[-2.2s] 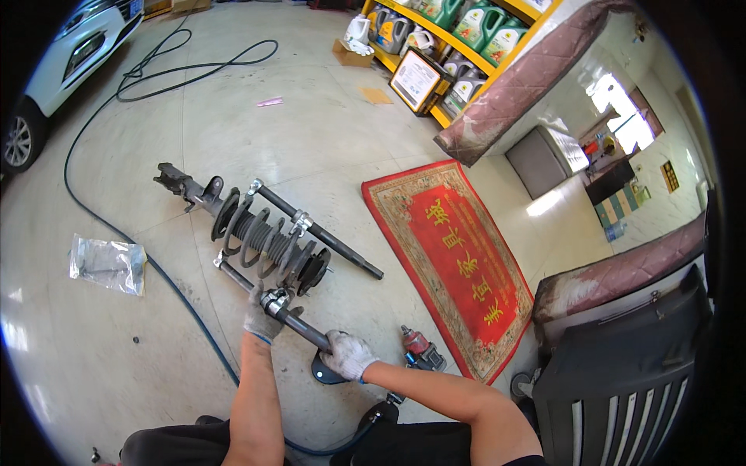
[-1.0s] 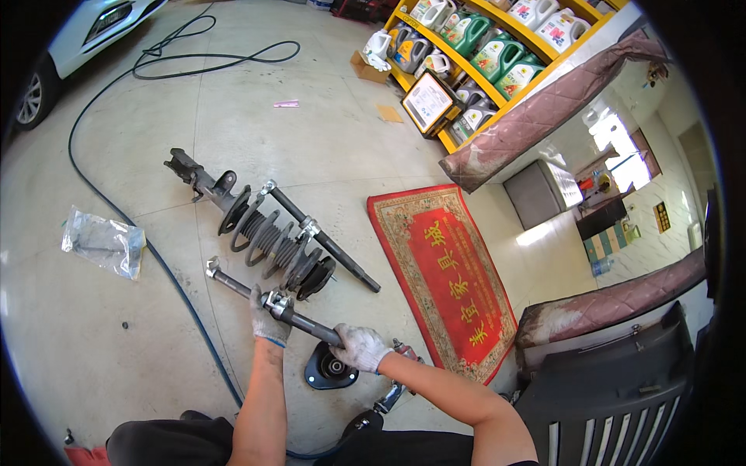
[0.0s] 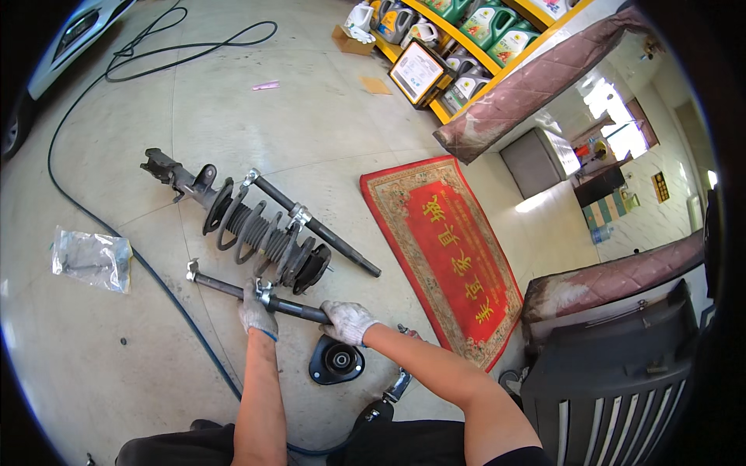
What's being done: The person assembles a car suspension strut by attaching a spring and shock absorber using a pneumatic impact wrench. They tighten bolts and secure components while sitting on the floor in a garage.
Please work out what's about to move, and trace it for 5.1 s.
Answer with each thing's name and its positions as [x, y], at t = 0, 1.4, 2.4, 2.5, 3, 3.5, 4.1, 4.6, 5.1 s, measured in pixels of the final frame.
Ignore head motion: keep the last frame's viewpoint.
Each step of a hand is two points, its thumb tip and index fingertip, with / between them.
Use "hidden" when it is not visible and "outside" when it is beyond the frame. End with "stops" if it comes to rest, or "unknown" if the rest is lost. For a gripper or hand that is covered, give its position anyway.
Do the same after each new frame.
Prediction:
black rod spring compressor: [268, 301] [274, 281] [278, 282] [279, 283] [281, 278] [284, 287] [275, 298] [276, 300] [281, 297]
left hand: [249, 279]/[254, 282] [262, 262]/[266, 261] [273, 266]/[272, 264] [276, 272]/[274, 266] [275, 275]/[274, 259] [272, 271]/[270, 269] [263, 284]/[268, 284] [272, 286]/[269, 287] [276, 287]/[269, 279]
right hand: [325, 327]/[329, 316] [281, 283]/[290, 286] [286, 286]/[292, 275] [289, 285]/[292, 282] [301, 268]/[303, 272] [294, 272]/[298, 278] [269, 303]/[288, 297] [276, 308]/[291, 295] [274, 310]/[297, 295]

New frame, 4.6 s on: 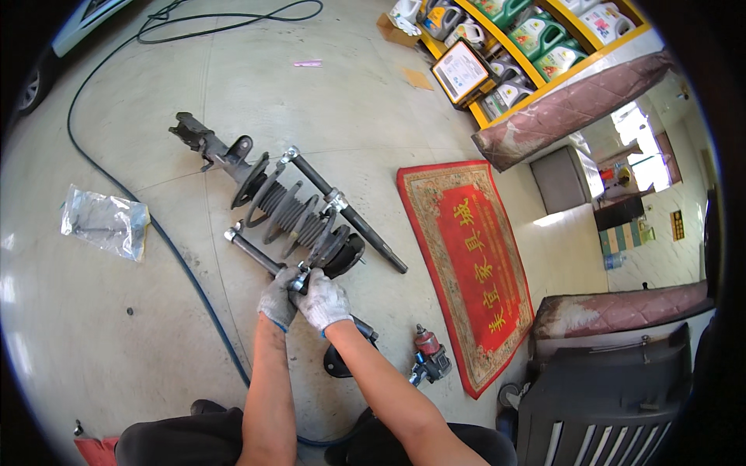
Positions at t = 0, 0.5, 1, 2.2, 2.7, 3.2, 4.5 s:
left hand: [294, 269]/[291, 271] [299, 271]/[292, 262] [279, 266]/[281, 261] [282, 273]/[278, 276] [281, 271]/[282, 267] [285, 268]/[284, 269] [283, 264]/[276, 266]
right hand: [297, 293]/[314, 281] [293, 295]/[319, 281] [284, 288]/[316, 280] stops

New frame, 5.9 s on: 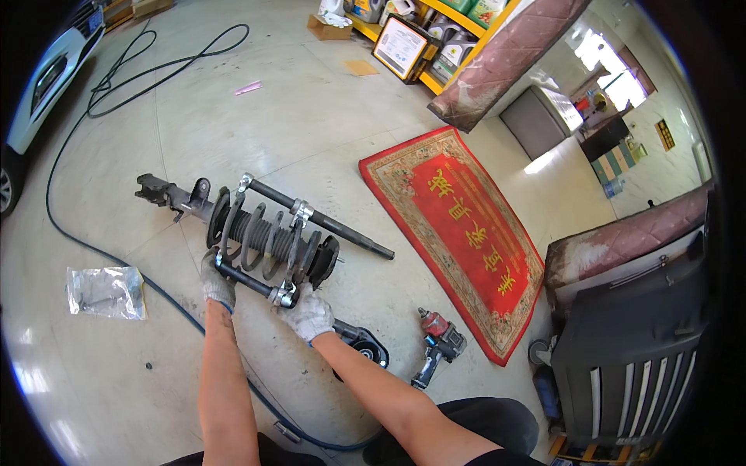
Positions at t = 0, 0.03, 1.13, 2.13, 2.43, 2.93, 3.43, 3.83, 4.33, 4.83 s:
black rod spring compressor: [282, 297] [281, 297] [284, 298] [277, 297] [277, 297] [274, 298] [277, 295] [274, 295] [274, 295] [266, 300]
left hand: [207, 253]/[213, 246] [208, 253]/[213, 246] [276, 282]/[268, 287] [260, 283]/[269, 281] [267, 282]/[266, 287] [268, 277]/[260, 289] [266, 281]/[263, 283] [197, 244]/[211, 245] [224, 248]/[219, 248] [218, 248]/[210, 250]
right hand: [276, 308]/[302, 287] [277, 308]/[303, 287] [276, 307]/[303, 291] [274, 309]/[293, 293] [276, 309]/[294, 294] [274, 308]/[293, 291] [274, 308]/[296, 290] [274, 308]/[293, 293] [279, 305]/[294, 293] [376, 345]/[376, 322]

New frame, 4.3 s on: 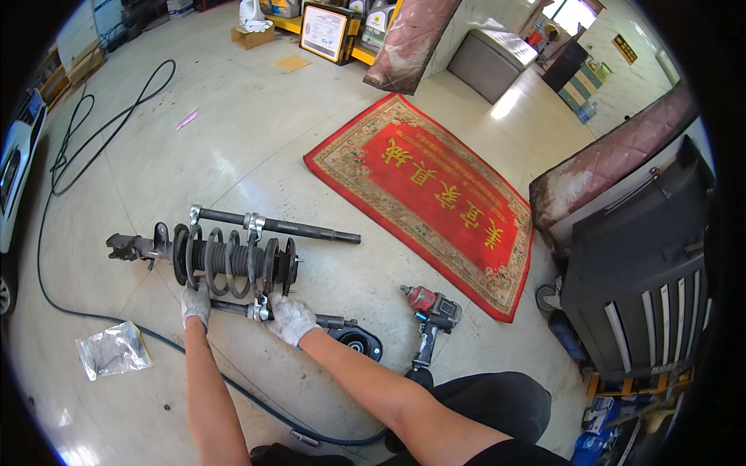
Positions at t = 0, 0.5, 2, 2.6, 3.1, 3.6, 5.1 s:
black rod spring compressor: [260, 311] [256, 316] [241, 320] [246, 325] [246, 326] [241, 326] [240, 327]
red and gray pneumatic impact wrench: [434, 312] [434, 312] [425, 292] stops
black triangular strut top mount: [354, 346] [354, 346] [354, 346] [339, 387] [346, 387] stops
black deep impact socket: [347, 238] [347, 238] [347, 238] [347, 238] [352, 248] [375, 322] [367, 319]
left hand: [204, 280]/[200, 280] [199, 281]/[193, 284] [183, 276]/[182, 285] [188, 281]/[190, 284] [193, 283]/[193, 289] [184, 280]/[185, 290] [180, 283]/[182, 289]
right hand: [264, 320]/[276, 305] [366, 336]/[361, 312] [407, 322]/[425, 325] [339, 402]/[323, 391] [364, 254]/[362, 248] [381, 332]/[376, 322] [407, 325]/[418, 324]

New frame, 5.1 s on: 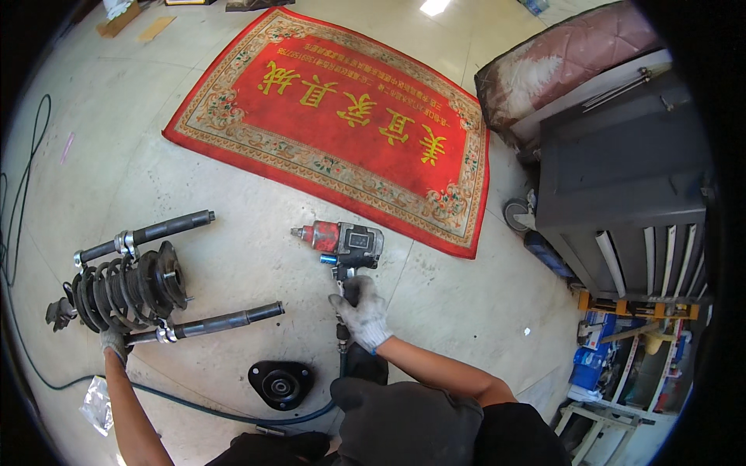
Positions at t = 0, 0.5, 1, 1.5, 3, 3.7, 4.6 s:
suspension strut with coil spring: [111, 292] [111, 292] [111, 292] [111, 292] [111, 292] [111, 292] [138, 337]
black rod spring compressor: [183, 330] [185, 330] [174, 332] [168, 332] [170, 330] [182, 327] [210, 350]
black rod spring compressor: [141, 235] [141, 235] [141, 235] [141, 235] [141, 235] [141, 235] [156, 270]
red and gray pneumatic impact wrench: [347, 249] [353, 262] [344, 320] [342, 320] [328, 318] [384, 289] [377, 245]
black deep impact socket: [266, 311] [266, 311] [266, 311] [266, 311] [255, 320] [261, 317] [301, 321]
left hand: [116, 315]/[121, 319] [117, 311]/[123, 315] [107, 304]/[113, 312] [103, 301]/[108, 307] [109, 308]/[114, 310] [131, 352]/[128, 345] [109, 331]/[89, 307]
right hand: [332, 296]/[351, 285] [337, 301]/[346, 296] [338, 362]/[342, 357] [335, 356]/[337, 363] [329, 341]/[320, 349] [378, 307]/[364, 309] [366, 287]/[391, 290]

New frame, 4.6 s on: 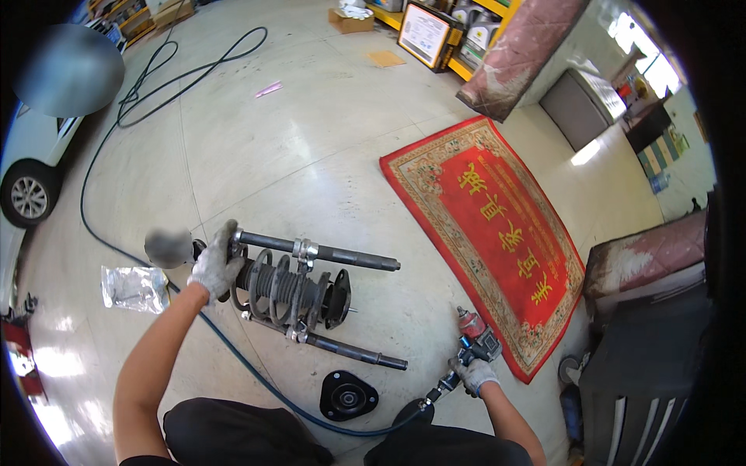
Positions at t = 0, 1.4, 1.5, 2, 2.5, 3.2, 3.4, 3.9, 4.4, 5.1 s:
suspension strut with coil spring: [263, 284] [270, 279] [269, 282] [271, 282] [274, 286] [251, 277] [256, 270] [262, 270] [285, 286] [244, 328]
black rod spring compressor: [309, 338] [331, 337] [332, 338] [331, 342] [326, 345] [299, 339] [301, 337] [304, 336] [306, 340] [321, 341]
black rod spring compressor: [317, 252] [310, 245] [305, 245] [310, 241] [345, 254] [304, 245] [311, 243] [309, 240] [303, 245] [144, 346]
red and gray pneumatic impact wrench: [477, 340] [282, 235] [249, 235] [255, 233] [378, 246] [459, 330] stops
black deep impact socket: [393, 362] [416, 354] [420, 355] [414, 365] [410, 367] [385, 365] [388, 362] [372, 358] [361, 360] [341, 367]
left hand: [237, 258]/[233, 226] [259, 274]/[263, 282] [257, 277]/[260, 284] [259, 278]/[261, 287] [253, 281]/[257, 287] [236, 270]/[229, 267] [248, 251]/[243, 260] [249, 244]/[238, 240] [353, 281]/[350, 253] [200, 339]/[179, 331]
right hand: [451, 366]/[463, 378] [312, 280]/[301, 259] [271, 267]/[278, 260] [276, 270]/[281, 260] [377, 297]/[388, 281] [436, 355]/[452, 354] [433, 359]/[456, 355] [400, 358]/[389, 365] [384, 357]/[377, 363] [384, 377]/[396, 360]

